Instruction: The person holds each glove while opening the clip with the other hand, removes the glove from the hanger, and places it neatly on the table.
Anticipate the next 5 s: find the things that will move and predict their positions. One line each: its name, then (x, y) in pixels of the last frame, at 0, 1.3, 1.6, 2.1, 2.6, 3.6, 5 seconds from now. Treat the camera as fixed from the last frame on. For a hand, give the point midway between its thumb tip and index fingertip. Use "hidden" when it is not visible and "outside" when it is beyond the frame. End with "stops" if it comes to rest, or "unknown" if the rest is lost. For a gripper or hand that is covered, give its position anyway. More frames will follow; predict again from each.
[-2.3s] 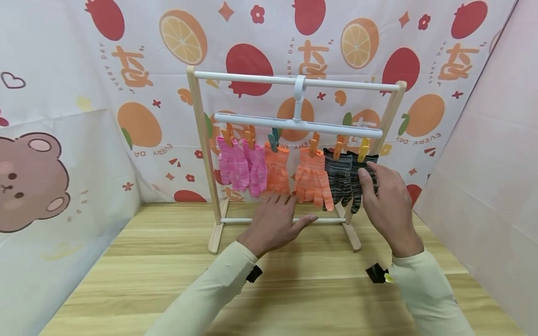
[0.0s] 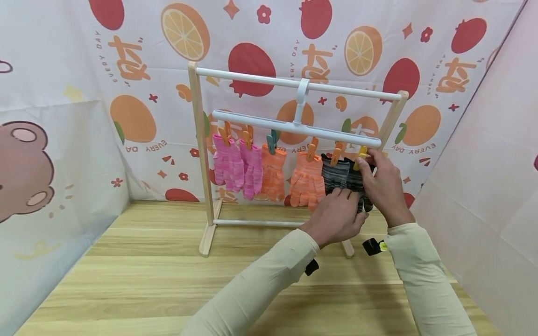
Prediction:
black and grey striped glove: (357, 184) (360, 193) (362, 194) (361, 194) (359, 195) (354, 199) (352, 202)
left hand: (348, 206) (333, 185) (336, 181) (339, 179) (338, 182) (335, 191) (330, 189)

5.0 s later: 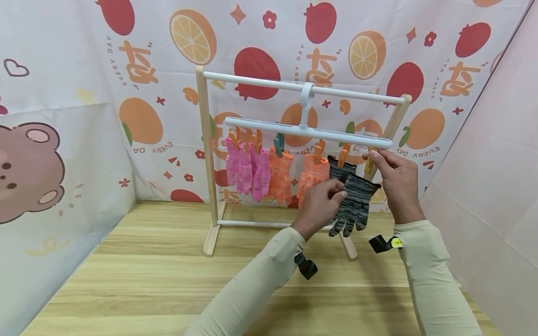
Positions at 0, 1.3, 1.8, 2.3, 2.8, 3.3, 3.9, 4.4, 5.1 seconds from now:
black and grey striped glove: (356, 203) (348, 203) (346, 203) (346, 201) (343, 200) (340, 198) (336, 197) (335, 197) (332, 196)
left hand: (334, 191) (328, 189) (326, 188) (326, 188) (322, 186) (318, 183) (316, 182) (314, 184) (310, 183)

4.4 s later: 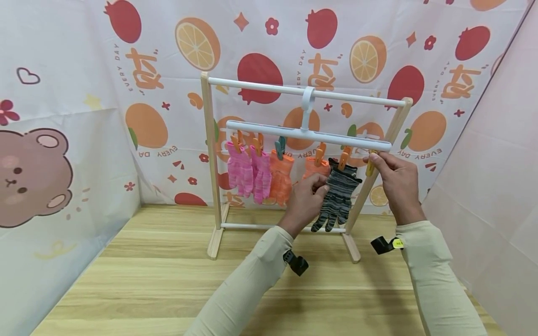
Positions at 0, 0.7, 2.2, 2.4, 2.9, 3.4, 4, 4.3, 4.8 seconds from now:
black and grey striped glove: (338, 199) (335, 198) (332, 198) (332, 199) (331, 199) (328, 199) (325, 199) stops
left hand: (317, 186) (313, 185) (309, 187) (310, 187) (308, 188) (306, 188) (303, 187) stops

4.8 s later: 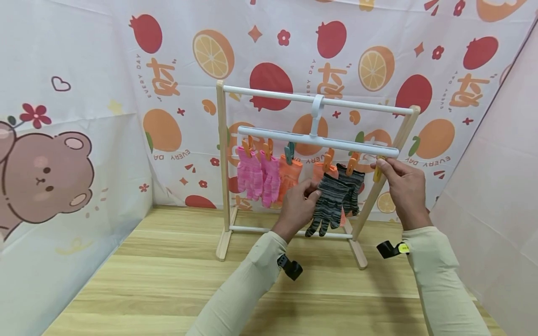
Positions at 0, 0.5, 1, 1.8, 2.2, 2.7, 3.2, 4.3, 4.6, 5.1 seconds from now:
black and grey striped glove: (330, 203) (327, 203) (323, 204) (319, 205) (319, 206) (316, 206) (314, 206) (313, 206) stops
left hand: (308, 191) (305, 191) (301, 192) (298, 194) (298, 194) (295, 193) (293, 193) (291, 193) stops

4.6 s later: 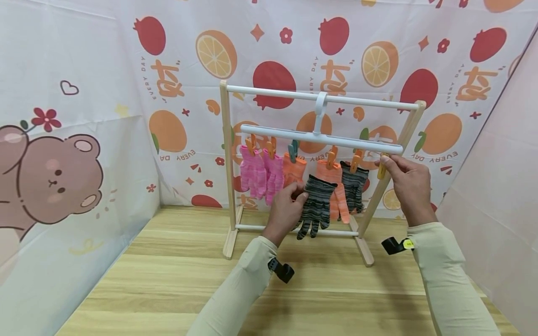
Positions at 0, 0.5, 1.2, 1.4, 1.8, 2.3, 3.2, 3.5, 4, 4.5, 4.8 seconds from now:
black and grey striped glove: (317, 203) (314, 205) (311, 206) (310, 207) (308, 208) (306, 209) (300, 211) (299, 210) stops
left hand: (294, 192) (293, 193) (289, 194) (288, 195) (286, 196) (284, 197) (278, 199) (277, 199) (274, 199) stops

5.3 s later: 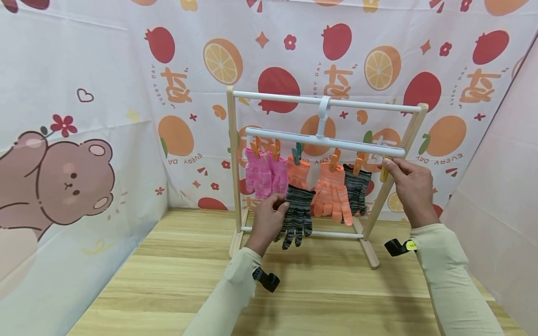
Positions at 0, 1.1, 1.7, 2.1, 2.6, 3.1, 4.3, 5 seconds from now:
black and grey striped glove: (298, 214) (297, 214) (297, 215) (296, 215) (294, 216) (292, 219) (289, 221) (288, 225)
left hand: (275, 202) (275, 203) (275, 204) (273, 204) (271, 205) (270, 206) (266, 209) (264, 212)

